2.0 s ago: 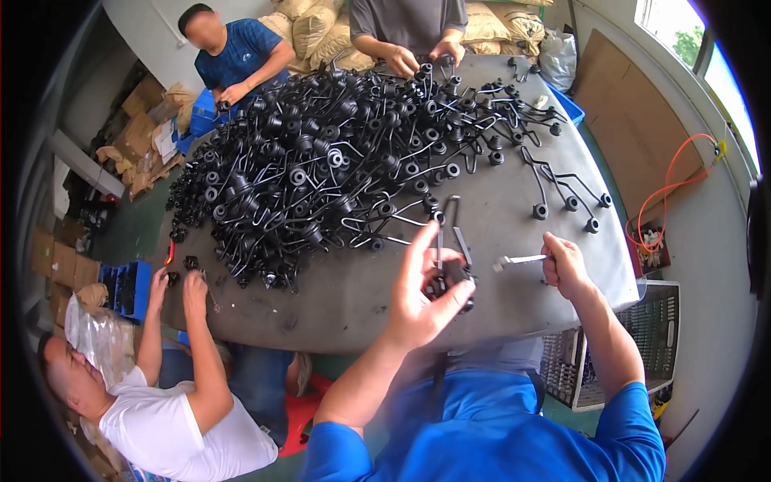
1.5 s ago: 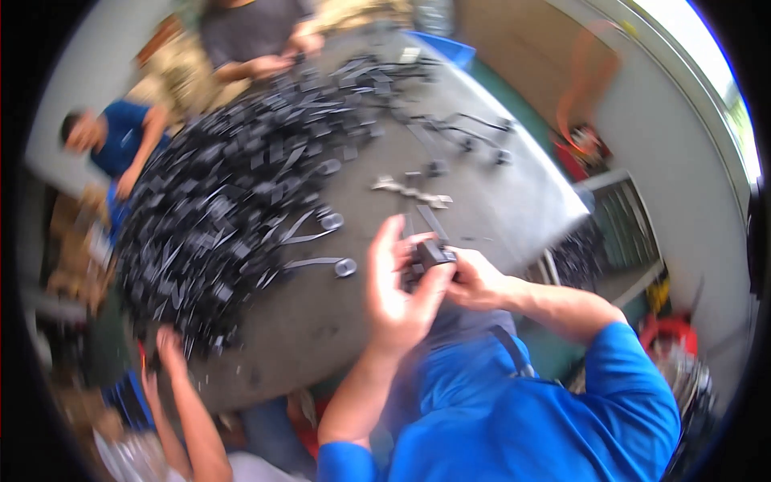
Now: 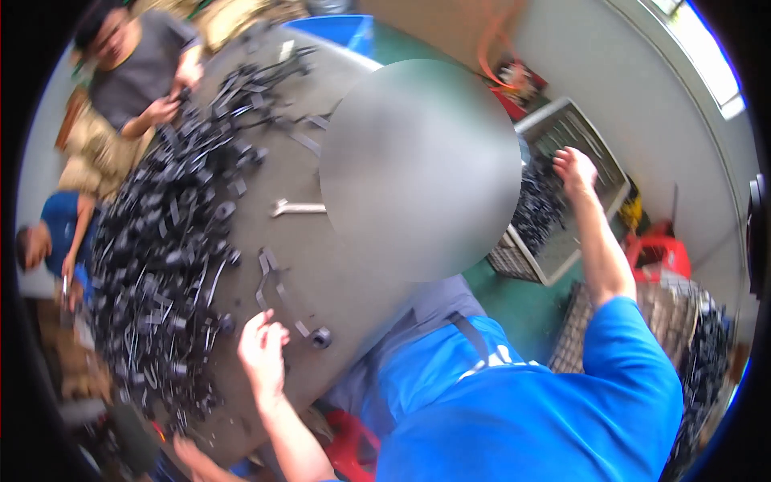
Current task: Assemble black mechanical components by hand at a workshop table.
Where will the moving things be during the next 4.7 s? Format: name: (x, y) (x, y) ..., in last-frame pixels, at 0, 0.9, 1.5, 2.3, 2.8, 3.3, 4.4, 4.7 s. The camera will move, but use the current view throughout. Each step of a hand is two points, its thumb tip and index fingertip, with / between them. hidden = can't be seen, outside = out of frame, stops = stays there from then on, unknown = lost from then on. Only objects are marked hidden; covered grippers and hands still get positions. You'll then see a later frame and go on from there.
silver open-end wrench: (307, 208) (318, 201) (350, 202) stops
black bolt clamp: hidden (205, 393) (213, 397) (334, 257) (335, 244) (324, 259) stops
left hand: (275, 326)/(267, 312) (218, 398)/(197, 395) (225, 395)/(200, 390) (348, 263)/(311, 234) (314, 247)/(306, 230) (310, 255)/(302, 244) (321, 250)/(304, 244) (328, 252)/(304, 244)
right hand: (570, 146)/(565, 148) (366, 201)/(351, 192) (387, 187)/(377, 179) (333, 236)/(332, 249) (341, 228)/(353, 239) (337, 251)/(338, 250) (343, 238)/(342, 234) (346, 264)/(319, 242)

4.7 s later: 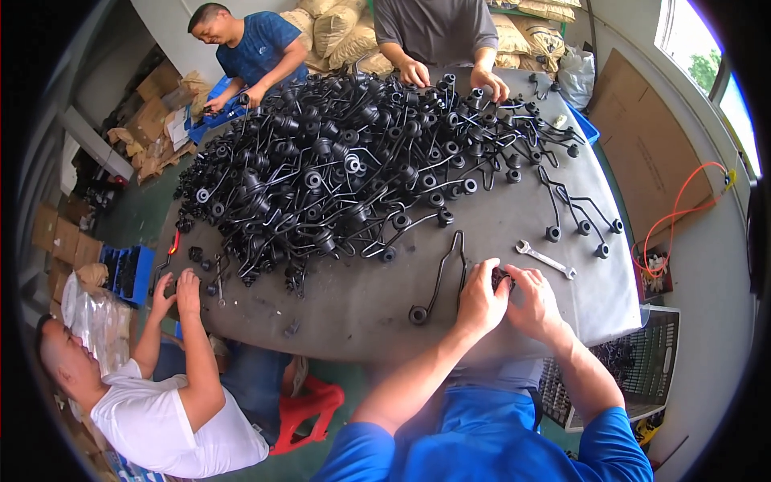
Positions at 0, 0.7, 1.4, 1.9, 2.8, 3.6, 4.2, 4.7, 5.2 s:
black V-shaped wire bracket: (447, 275) (447, 275) (459, 281) (482, 299) (478, 302) (480, 292) (482, 293) (468, 283) (487, 287)
black bolt clamp: (501, 280) (488, 277) (503, 275) (494, 275) (468, 290) (466, 280) (476, 277) (464, 281) (476, 270)
small black clamp plate: hidden (508, 265) hidden hidden hidden (511, 267) (518, 267) (525, 266) (525, 266)
left hand: (506, 278)/(496, 259) (499, 275)/(484, 257) (444, 295)/(437, 277) (471, 283)/(466, 248) (463, 295)/(466, 282) (467, 278)/(463, 263) (465, 277)/(463, 261) (468, 288)/(453, 268) (487, 281)/(477, 259)
right hand: (510, 297)/(510, 267) (512, 279)/(511, 263) (497, 290)/(503, 267) (489, 291)/(490, 264) (474, 300)/(473, 283) (507, 274)/(511, 259) (493, 283)/(497, 279) (481, 302)/(481, 284) (619, 228)/(607, 215)

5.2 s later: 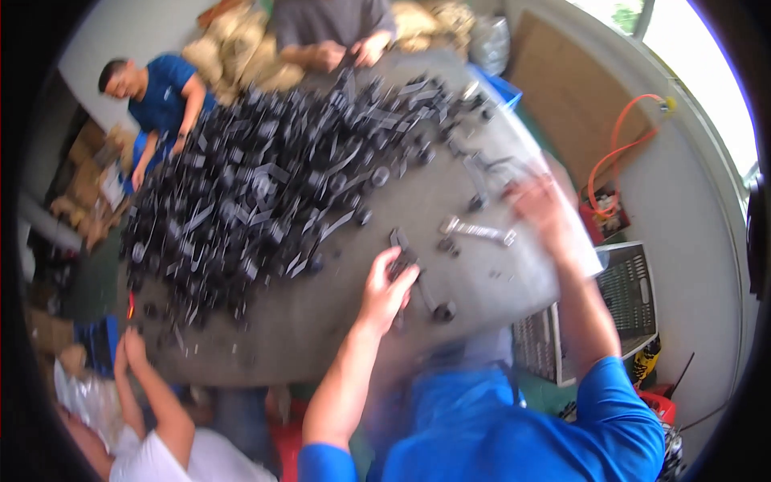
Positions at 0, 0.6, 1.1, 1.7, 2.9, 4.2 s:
black bolt clamp: (402, 263) (394, 271) (393, 274) (390, 276) (390, 284) (398, 278)
small black clamp plate: (447, 245) (445, 248) (408, 276) (429, 329) (400, 283) hidden
left hand: (415, 270)/(402, 251) (408, 269)/(396, 256) (375, 253)/(394, 251) (372, 255)/(391, 254) (377, 262)/(394, 257) (400, 272)/(400, 257)
right hand: (541, 182)/(525, 172) (447, 253)/(445, 239) (422, 288)/(415, 278) (445, 319)/(436, 300) (413, 292)/(408, 281) (417, 279)/(414, 273)

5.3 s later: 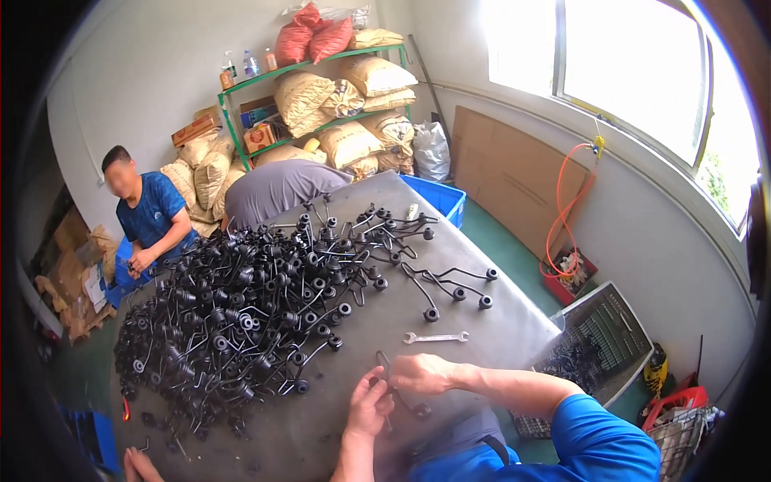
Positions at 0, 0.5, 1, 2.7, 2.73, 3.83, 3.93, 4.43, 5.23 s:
black V-shaped wire bracket: (394, 386) (385, 374) (401, 373) (448, 401) (447, 401) (399, 362) (418, 361) (603, 310) hidden
black bolt clamp: (381, 384) (381, 381) (393, 367) (443, 429) (441, 430) (408, 374) (431, 375) (598, 324) hidden
left hand: (381, 382)/(380, 370) (386, 381)/(379, 368) (389, 368)/(385, 358) (447, 425)/(442, 404) (459, 435)/(455, 413) (418, 382)/(393, 350) (444, 385)/(412, 347) (455, 410)/(441, 381) (487, 355)/(475, 322)
right hand: (391, 376)/(400, 377) (391, 380)/(401, 380) (536, 107)/(535, 100) (418, 335)/(423, 346) (412, 343)/(418, 356) (451, 390)/(436, 367) (450, 404)/(444, 391) (602, 312)/(596, 319) (621, 309)/(620, 314)

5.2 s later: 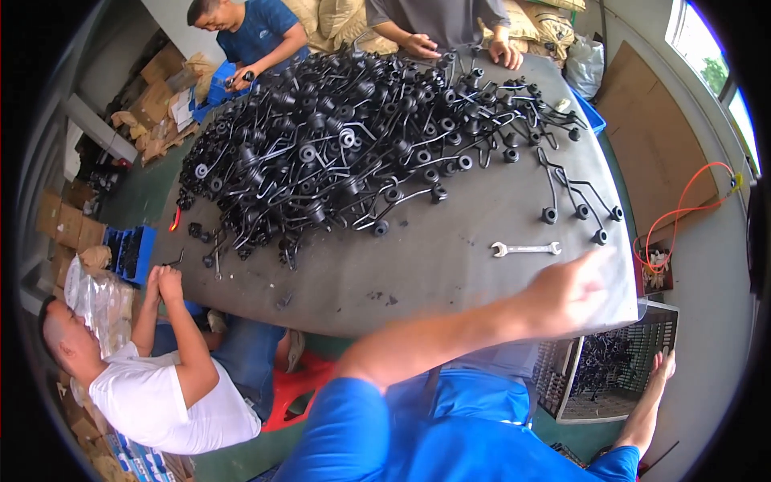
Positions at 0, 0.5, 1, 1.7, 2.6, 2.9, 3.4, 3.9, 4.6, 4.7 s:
black V-shaped wire bracket: (399, 207) (399, 207) (396, 206) (371, 219) (379, 220) (450, 260) (477, 243) stops
black bolt clamp: hidden hidden hidden hidden hidden hidden hidden hidden (269, 267) (283, 261)
left hand: (597, 295)/(605, 250) (429, 315)/(427, 294) (369, 208)/(379, 218) (344, 228)/(358, 229) (349, 202)/(369, 207) (458, 210)/(455, 218) (262, 245)/(255, 232) (286, 254)/(283, 241) (263, 271)/(251, 257) (276, 266)/(266, 249)
right hand: (675, 347)/(671, 350) (692, 193)/(699, 183) (547, 268)/(541, 257) (556, 275)/(552, 269) (555, 270)/(551, 263) (537, 272)/(532, 262) (538, 256)/(535, 243) (563, 251)/(567, 242) (467, 304)/(467, 283) (466, 292)/(469, 273)

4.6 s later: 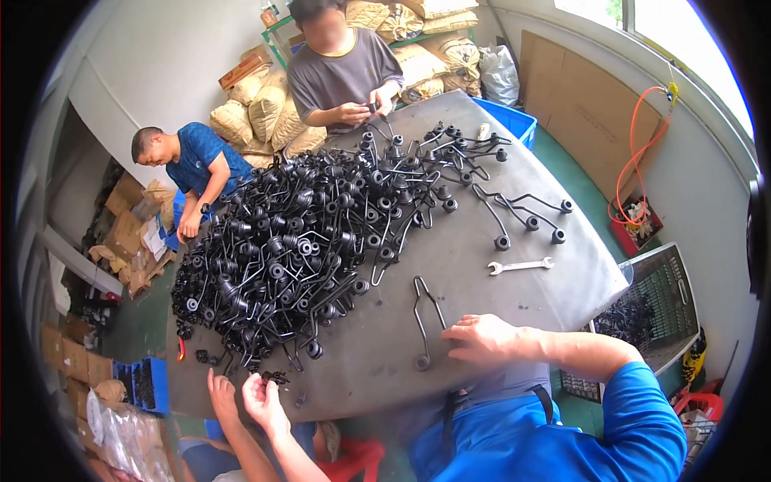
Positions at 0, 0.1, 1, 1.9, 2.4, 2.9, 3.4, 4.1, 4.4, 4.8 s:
black bolt clamp: (276, 378) (286, 371) (462, 300) (471, 291) (471, 290) (470, 292) (473, 289) (478, 302) stops
left hand: (272, 383)/(258, 374) (281, 376)/(268, 365) (449, 294)/(450, 288) (456, 287)/(451, 280) (457, 286)/(452, 279) (455, 286)/(450, 279) (458, 288)/(451, 279) (479, 299)/(460, 275) (461, 296)/(422, 246) (405, 324)/(388, 302)
right hand: (455, 353)/(448, 335) (448, 344)/(446, 327) (475, 300)/(474, 295) (480, 292)/(479, 289) (480, 285)/(479, 286) (478, 289)/(476, 289) (480, 281)/(473, 277) (484, 316)/(466, 291) (473, 338)/(466, 316) (470, 311)/(471, 298)

